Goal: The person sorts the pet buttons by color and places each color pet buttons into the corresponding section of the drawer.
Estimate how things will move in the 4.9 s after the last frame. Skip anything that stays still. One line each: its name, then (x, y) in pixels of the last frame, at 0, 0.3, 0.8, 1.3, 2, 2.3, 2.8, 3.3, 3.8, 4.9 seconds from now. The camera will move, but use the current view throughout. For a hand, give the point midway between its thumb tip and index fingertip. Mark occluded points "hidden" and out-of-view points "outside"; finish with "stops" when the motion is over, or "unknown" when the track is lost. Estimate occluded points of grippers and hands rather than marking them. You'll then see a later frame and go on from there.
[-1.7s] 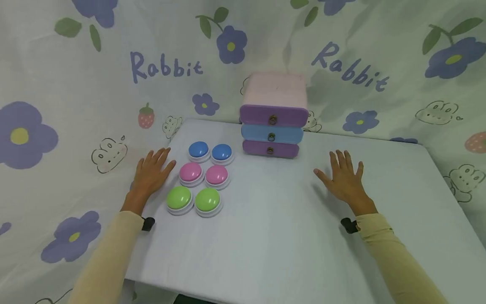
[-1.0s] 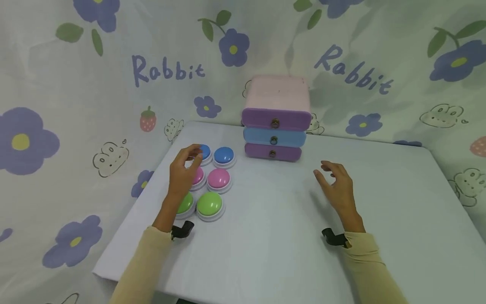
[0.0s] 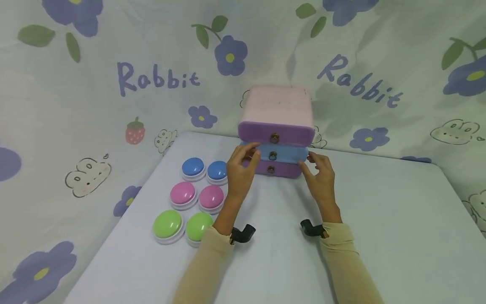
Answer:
large purple drawer: (276, 134) (276, 134) (276, 134) (276, 136) (275, 141) (274, 145) (274, 148) (275, 152) (274, 155) (272, 159)
left hand: (251, 149) (259, 146) (265, 144) (264, 145) (263, 152) (263, 155) (263, 161) (263, 166) (264, 170) (259, 183)

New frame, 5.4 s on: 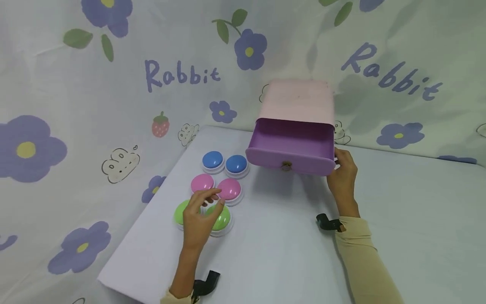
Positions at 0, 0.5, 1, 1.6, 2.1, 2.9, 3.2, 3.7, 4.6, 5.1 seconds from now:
green pet button: (182, 214) (182, 214) (187, 212) (189, 199) (217, 165) (261, 132) (269, 130) (274, 144) stops
left hand: (213, 197) (176, 213) (179, 216) (179, 203) (205, 167) (249, 131) (258, 130) (240, 139) (210, 197) (210, 217)

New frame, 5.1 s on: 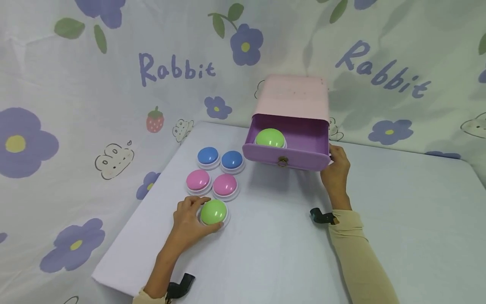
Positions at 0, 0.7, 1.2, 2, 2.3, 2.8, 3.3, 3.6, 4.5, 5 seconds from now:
green pet button: (214, 214) (213, 210) (215, 201) (223, 174) (228, 163) (252, 134) (286, 119) (302, 117) (316, 127) (316, 127)
left hand: (207, 213) (206, 212) (207, 202) (213, 176) (217, 165) (239, 141) (274, 128) (289, 125) (289, 128) (274, 157)

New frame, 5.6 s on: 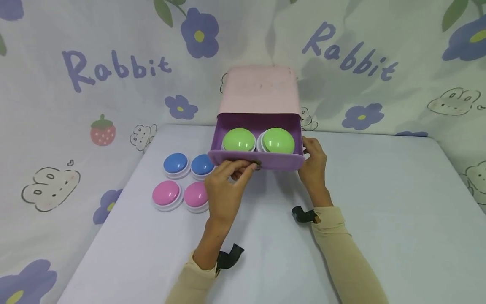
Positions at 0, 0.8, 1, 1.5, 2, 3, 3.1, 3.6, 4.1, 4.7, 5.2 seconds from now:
large purple drawer: (257, 156) (258, 154) (258, 152) (258, 149) (258, 146) (257, 141) (257, 141) (258, 138) (258, 136) (257, 128) (257, 124)
left hand: (245, 167) (247, 164) (247, 162) (247, 158) (247, 156) (247, 150) (247, 150) (247, 147) (247, 144) (246, 135) (247, 131)

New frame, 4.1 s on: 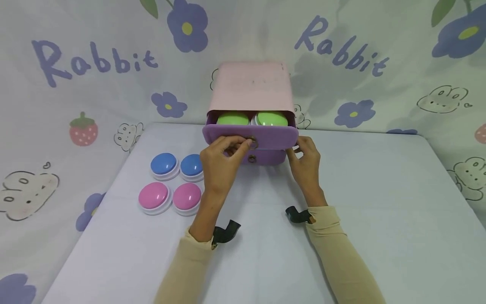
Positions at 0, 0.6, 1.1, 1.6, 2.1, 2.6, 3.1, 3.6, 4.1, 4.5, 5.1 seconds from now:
large purple drawer: (251, 133) (250, 126) (249, 122) (250, 120) stops
left hand: (239, 142) (238, 133) (239, 128) (239, 125) (239, 122) (239, 120) (239, 128) (241, 144) (241, 147) (240, 147) (240, 150)
right hand: (280, 141) (279, 137) (279, 137) (278, 137) (278, 136) (279, 135) (280, 126) (279, 122) stops

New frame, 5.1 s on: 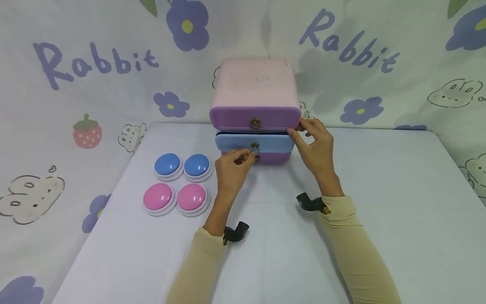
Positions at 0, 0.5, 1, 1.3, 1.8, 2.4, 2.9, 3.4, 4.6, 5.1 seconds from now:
light blue drawer: (254, 143) (254, 148) (254, 154) (254, 155) (254, 163) (254, 170) stops
pink pet button: (192, 198) (192, 198) (192, 198) (192, 198) (192, 198) (192, 198) (192, 198) (192, 198) (191, 201) (184, 189)
left hand: (245, 154) (243, 161) (243, 168) (243, 173) (242, 183) (243, 193) (243, 197) (206, 200) (181, 205) (172, 192)

